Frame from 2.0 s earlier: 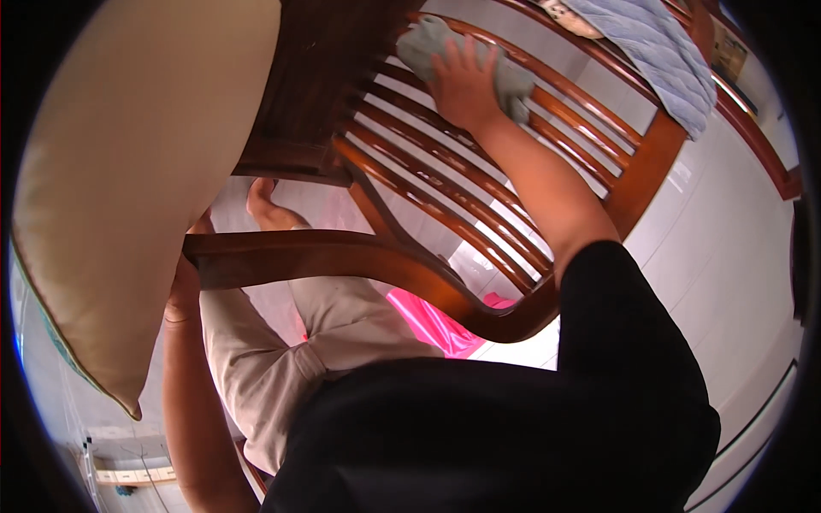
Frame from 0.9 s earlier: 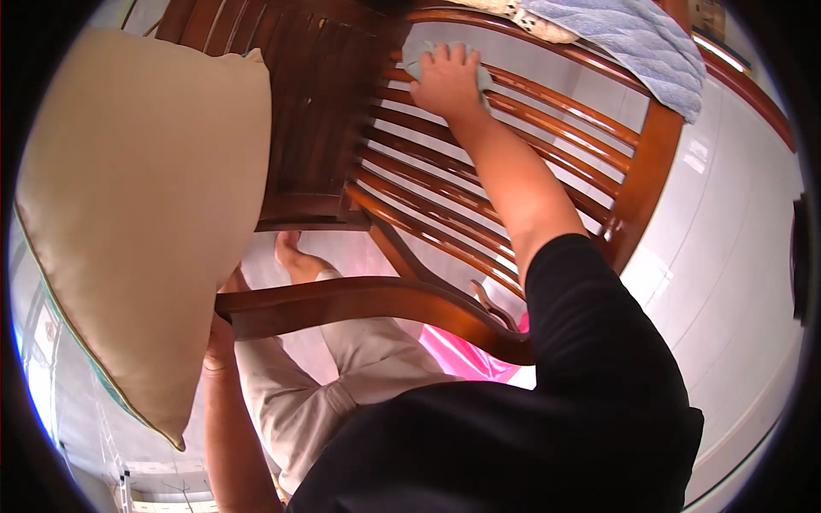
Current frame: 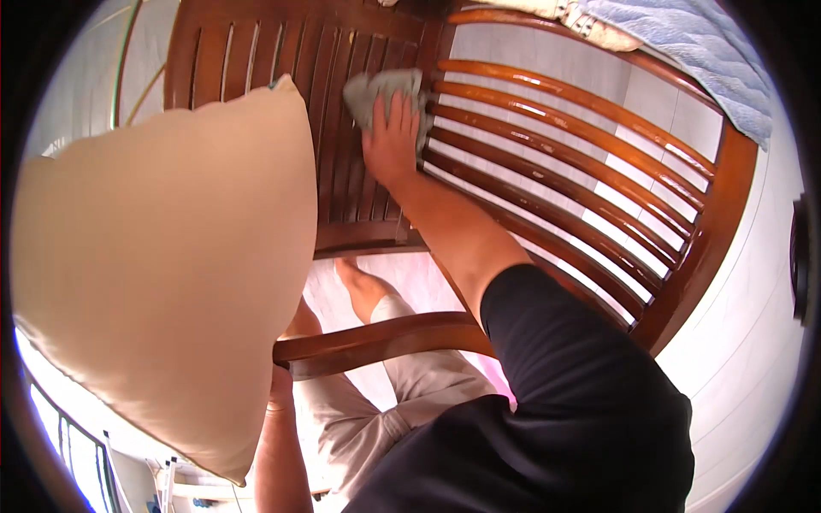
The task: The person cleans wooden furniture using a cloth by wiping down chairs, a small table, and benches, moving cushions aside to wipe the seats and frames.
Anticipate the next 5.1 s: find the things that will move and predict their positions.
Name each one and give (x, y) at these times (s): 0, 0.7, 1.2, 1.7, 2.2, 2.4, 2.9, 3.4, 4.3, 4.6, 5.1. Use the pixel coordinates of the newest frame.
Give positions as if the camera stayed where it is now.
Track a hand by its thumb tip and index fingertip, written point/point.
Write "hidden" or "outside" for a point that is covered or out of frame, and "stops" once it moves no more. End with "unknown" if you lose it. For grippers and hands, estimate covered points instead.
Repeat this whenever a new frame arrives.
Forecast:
grey-green cleaning cloth: (385, 100) (390, 103) (373, 195) (369, 86) (351, 52) (352, 56) (312, 185) (273, 148) (239, 195) (229, 210) (378, 228)
teal and cream cushion with beige back: (173, 263) (167, 267) (174, 245) (164, 268) (171, 157) (178, 141) (108, 221) (128, 437) (268, 409) (283, 403) (274, 397)
left hand: (253, 344)/(245, 333) (251, 348)/(246, 338) (256, 333)/(249, 321) (254, 348)/(249, 337) (128, 324)/(70, 314) (120, 201)/(77, 233) unknown
right hand: (372, 115)/(386, 86) (373, 138)/(384, 107) (376, 195)/(371, 181) (358, 123)/(362, 90) (369, 82)/(353, 54) (365, 86)/(351, 52) (346, 199)/(319, 192) (312, 184)/(296, 173) (241, 45)/(243, 26) (234, 237)/(210, 237) (396, 242)/(385, 241)

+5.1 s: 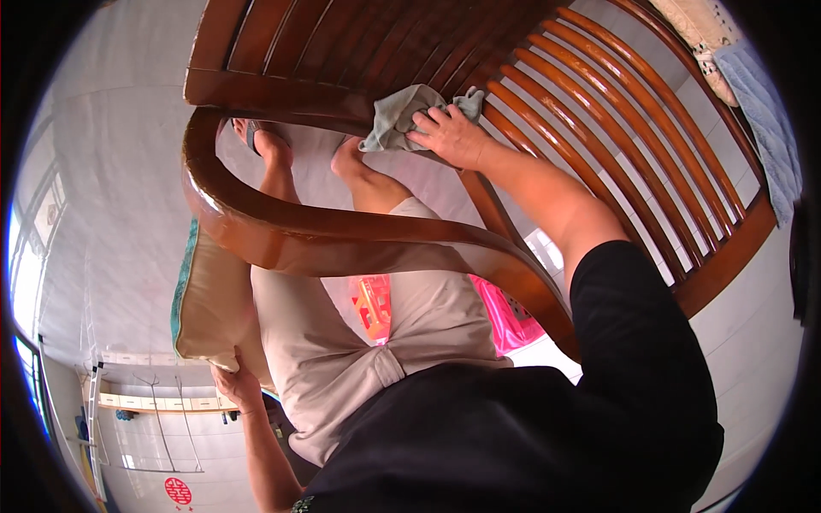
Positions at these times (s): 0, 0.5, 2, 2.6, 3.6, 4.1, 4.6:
grey-green cleaning cloth: (413, 118) outside (500, 290) (491, 285) (590, 340) (424, 226) (343, 190)
teal and cream cushion with beige back: (218, 301) (222, 291) (650, 78) (653, 124) (580, 88) stops
left hand: (234, 349)/(222, 346) (236, 345)/(219, 341) (575, 164)/(616, 103) (674, 167)/(719, 163) (454, 207)/(494, 165) (327, 188)/(366, 140) (338, 193)/(351, 147)
right hand: (430, 139)/(415, 135) outside (495, 305)/(514, 277) (475, 310)/(496, 283) (589, 336)/(597, 347) (445, 236)/(430, 220) (386, 195)/(386, 171)

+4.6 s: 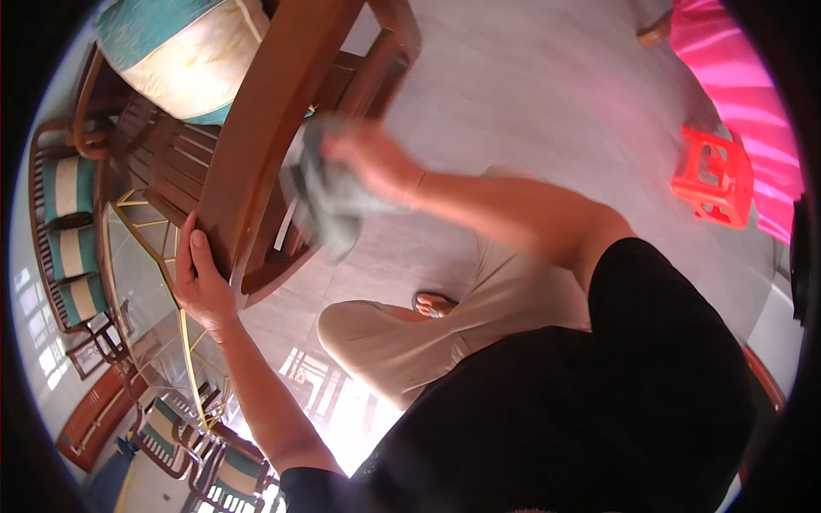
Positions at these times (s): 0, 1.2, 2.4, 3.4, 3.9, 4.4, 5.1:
grey-green cleaning cloth: (327, 186) (366, 71) (279, 353) (236, 315) (141, 386) (240, 288) (243, 273)
left hand: (196, 225)/(193, 210) (193, 235)/(189, 223) (272, 350)/(259, 336) (230, 313)/(192, 310) (166, 341)/(129, 345) (211, 311)/(200, 304) (195, 222)/(178, 192)
right hand: (335, 140)/(326, 137) (362, 60)/(368, 51) (273, 313)/(256, 312) (206, 131)/(225, 112) (207, 130)/(231, 110) (208, 132)/(227, 114) (185, 152)/(224, 118)

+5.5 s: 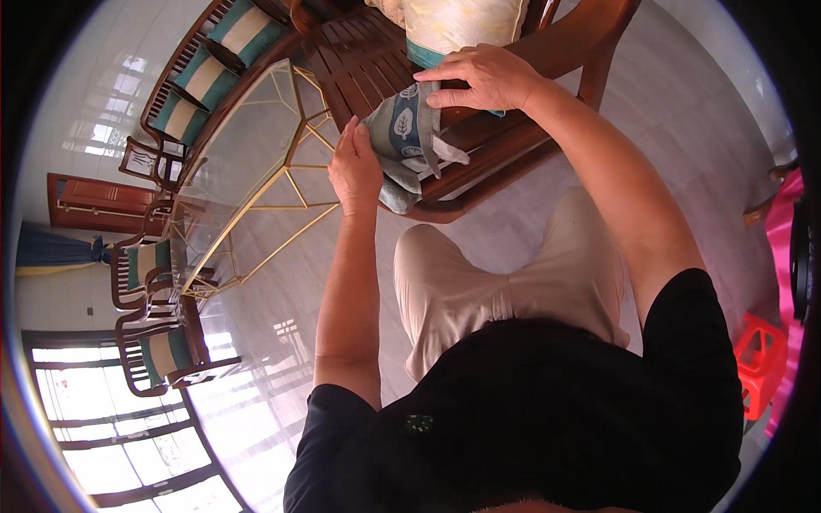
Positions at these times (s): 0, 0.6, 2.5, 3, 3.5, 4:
grey-green cleaning cloth: (404, 144) (396, 129) (499, 89) (483, 90) (428, 149) (473, 109)
left hand: (363, 127)/(356, 120) (280, 149)/(293, 133) (505, 87)/(506, 68) (475, 127)/(451, 63) (415, 149)/(393, 95) (485, 120)/(456, 62)
right hand: (434, 98)/(424, 74) (480, 39)/(470, 28) (537, 26)/(546, 32) (533, 30)/(539, 32) (532, 24)/(543, 33) (541, 26)/(545, 25)

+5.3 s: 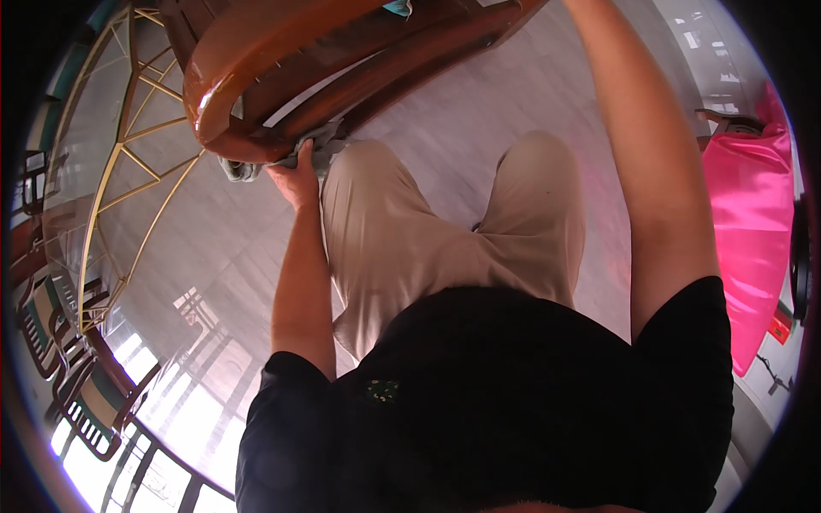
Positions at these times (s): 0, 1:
grey-green cleaning cloth: (282, 154) (276, 192)
left hand: (309, 141)/(277, 147) (273, 207)/(254, 188)

